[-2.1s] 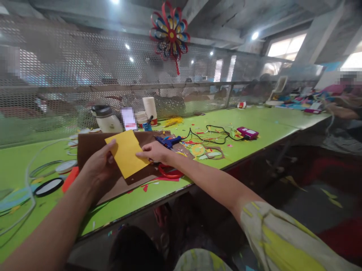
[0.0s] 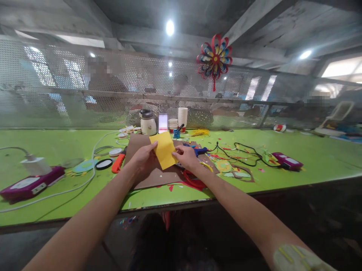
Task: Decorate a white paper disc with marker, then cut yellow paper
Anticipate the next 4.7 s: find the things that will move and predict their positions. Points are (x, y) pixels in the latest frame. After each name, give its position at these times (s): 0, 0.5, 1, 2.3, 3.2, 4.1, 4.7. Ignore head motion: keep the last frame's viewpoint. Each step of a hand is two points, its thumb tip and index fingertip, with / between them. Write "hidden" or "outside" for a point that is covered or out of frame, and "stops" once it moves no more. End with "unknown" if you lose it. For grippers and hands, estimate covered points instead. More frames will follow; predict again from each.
yellow paper sheet: (164, 150) (165, 146) (163, 146) (171, 155) (171, 152) (171, 143) (171, 147)
right hand: (170, 151)/(172, 152) (173, 149)/(171, 153) (162, 166)/(153, 156) (179, 150)/(174, 152) (180, 145)/(180, 148) (184, 143)/(181, 142) (181, 141)/(179, 140)

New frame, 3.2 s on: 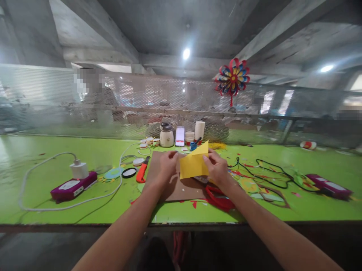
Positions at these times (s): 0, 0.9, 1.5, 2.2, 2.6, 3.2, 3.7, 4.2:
yellow paper sheet: (194, 163) (194, 155) (194, 158) (193, 156) (193, 156) (193, 160) stops
right hand: (204, 157)/(203, 160) (207, 155)/(204, 154) (205, 153)/(201, 152) (202, 157)/(200, 155) stops

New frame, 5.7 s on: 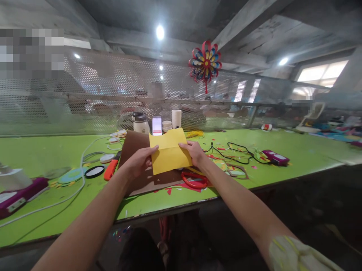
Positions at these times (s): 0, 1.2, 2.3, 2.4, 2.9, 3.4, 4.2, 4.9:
yellow paper sheet: (170, 151) (168, 145) (168, 142) (169, 141) (169, 144) (169, 147) (174, 151) (176, 166)
left hand: (162, 148)/(163, 150) (159, 148)/(156, 143) (163, 151)/(161, 145) (163, 150)/(161, 145) (161, 149)/(160, 146) (161, 149)/(160, 147) (157, 142)/(156, 139) (164, 149)/(163, 149)
right hand: (178, 142)/(177, 144) (176, 148)/(176, 139) (179, 148)/(177, 141) (179, 147)/(178, 140) (180, 143)/(180, 140) (180, 143)/(182, 142) (185, 129)/(184, 127) (180, 148)/(179, 144)

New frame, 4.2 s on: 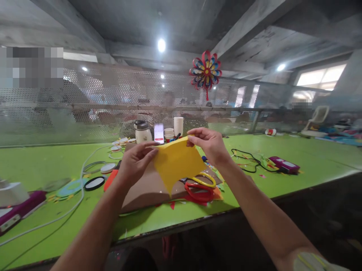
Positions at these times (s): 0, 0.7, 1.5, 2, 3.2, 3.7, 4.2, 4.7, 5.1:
yellow paper sheet: (178, 161) (180, 176) (179, 181) (180, 182) (181, 189) (181, 188) (183, 189) stops
left hand: (160, 151)/(159, 147) (167, 158)/(166, 158) (169, 161)/(166, 158) (166, 162)/(169, 161) (175, 169)/(173, 174) (175, 168)/(172, 174) (177, 169)/(175, 174) stops
right hand: (188, 138)/(188, 135) (184, 157)/(182, 152) (183, 156)/(180, 153) (185, 158)/(182, 156) (186, 165)/(180, 162) (177, 168)/(178, 166) stops

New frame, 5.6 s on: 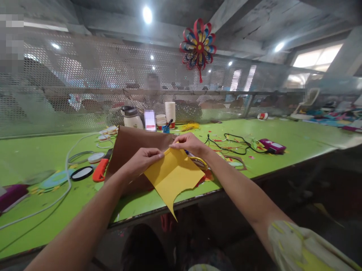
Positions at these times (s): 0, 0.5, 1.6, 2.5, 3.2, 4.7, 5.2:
yellow paper sheet: (174, 174) (173, 171) (170, 181) (166, 172) (170, 172) (174, 169) (176, 168)
left hand: (167, 156)/(164, 162) (167, 155)/(163, 161) (167, 160)/(163, 166) (162, 154)/(157, 159) (165, 155)/(163, 159) (168, 153)/(165, 157) (165, 157)/(162, 162)
right hand: (170, 147)/(173, 149) (163, 151)/(168, 150) (165, 158)/(168, 158) (174, 134)/(175, 137) (164, 149)/(168, 150) (168, 147)/(172, 148) (172, 145)/(174, 146)

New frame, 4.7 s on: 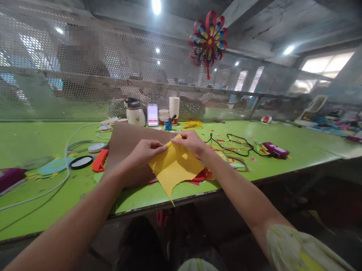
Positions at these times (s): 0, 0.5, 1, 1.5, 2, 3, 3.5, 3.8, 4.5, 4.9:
yellow paper sheet: (175, 165) (177, 164) (182, 161) (183, 164) (183, 162) (177, 166) (176, 159) (179, 155) (163, 140) (153, 139)
left hand: (171, 148)/(167, 153) (167, 152)/(164, 158) (166, 158)/(157, 158) (167, 159)/(161, 163) (166, 155)/(161, 159) (164, 153)/(159, 157) (160, 151)/(155, 154) (162, 153)/(158, 156) (151, 143)/(153, 143) (144, 141)/(146, 142)
right hand: (171, 142)/(174, 143) (175, 141)/(177, 142) (179, 138)/(180, 139) (180, 141)/(181, 142) (179, 139)/(180, 141) (168, 150)/(171, 152) (181, 136)/(183, 137) (179, 131)/(181, 133) (172, 112)/(169, 114) (182, 152)/(182, 156)

